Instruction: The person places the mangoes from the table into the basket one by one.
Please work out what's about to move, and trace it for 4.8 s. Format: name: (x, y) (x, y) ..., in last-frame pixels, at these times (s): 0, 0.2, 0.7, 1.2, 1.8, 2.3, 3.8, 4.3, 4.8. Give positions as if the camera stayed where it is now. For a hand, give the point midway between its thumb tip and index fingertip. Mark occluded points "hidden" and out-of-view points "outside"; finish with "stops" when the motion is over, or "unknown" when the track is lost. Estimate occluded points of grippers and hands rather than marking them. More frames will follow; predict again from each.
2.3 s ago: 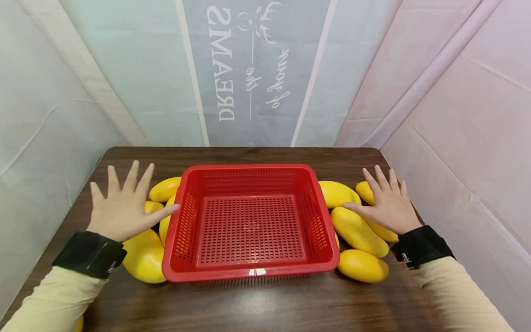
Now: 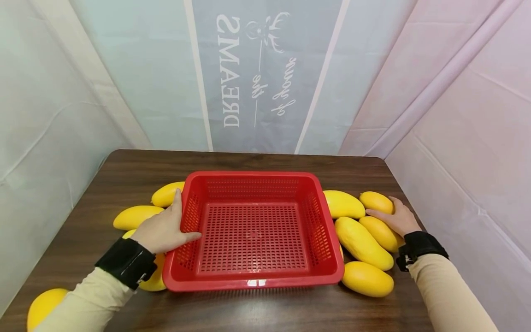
small orange-yellow mango: (377, 202) (377, 202) (377, 203) (383, 202) (390, 198) (387, 194) (370, 191) (364, 190) (361, 190)
right hand: (389, 203) (388, 204) (388, 206) (393, 206) (395, 198) (392, 194) (376, 191) (370, 190) (365, 189)

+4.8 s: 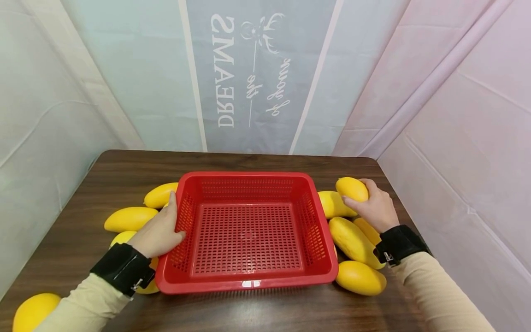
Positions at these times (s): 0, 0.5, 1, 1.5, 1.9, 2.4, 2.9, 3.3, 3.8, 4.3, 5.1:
small orange-yellow mango: (354, 190) (349, 189) (341, 186) (331, 183) (322, 179) (309, 175) (298, 173) (286, 175) (270, 187) (263, 194) (254, 202)
right hand: (359, 189) (353, 187) (344, 185) (334, 182) (324, 179) (311, 176) (298, 175) (286, 176) (269, 188) (262, 196) (252, 205)

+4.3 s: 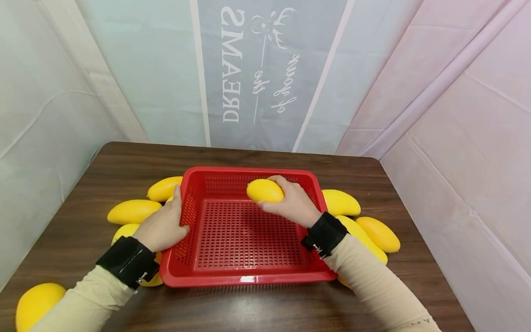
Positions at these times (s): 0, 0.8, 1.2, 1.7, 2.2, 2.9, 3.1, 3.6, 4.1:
small orange-yellow mango: (267, 192) (257, 199) (252, 199) (241, 198) (227, 200) (223, 203) stops
right hand: (266, 193) (256, 202) (250, 201) (239, 200) (225, 201) (222, 205) stops

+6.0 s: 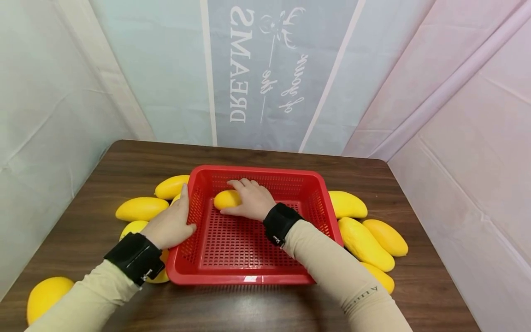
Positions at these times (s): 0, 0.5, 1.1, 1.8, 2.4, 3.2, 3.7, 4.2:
right hand: (226, 198) (235, 192) (250, 185) (279, 177) (298, 179) (325, 180) (337, 183) (336, 193)

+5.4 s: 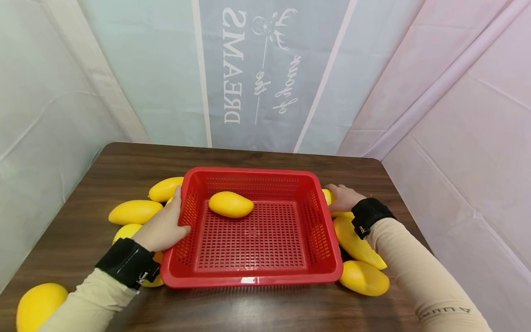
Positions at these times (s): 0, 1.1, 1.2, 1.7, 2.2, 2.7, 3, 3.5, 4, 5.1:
long bright yellow mango: (338, 199) (334, 173) (333, 169) (306, 167) (289, 176) (275, 186) (272, 191) (270, 196) (270, 199) (269, 202)
right hand: (328, 201) (335, 167) (332, 163) (303, 160) (285, 169) (271, 180) (267, 185) (265, 191) (266, 195) (265, 199)

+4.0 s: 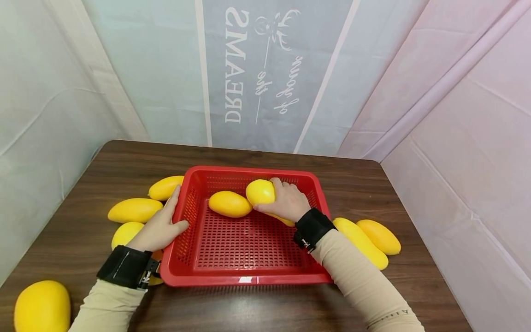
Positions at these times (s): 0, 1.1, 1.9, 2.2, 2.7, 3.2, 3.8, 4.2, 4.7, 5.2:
right hand: (266, 195) (265, 199) (264, 202) (264, 203) (264, 204) (263, 203) (268, 192) (296, 185) (330, 193) (365, 209)

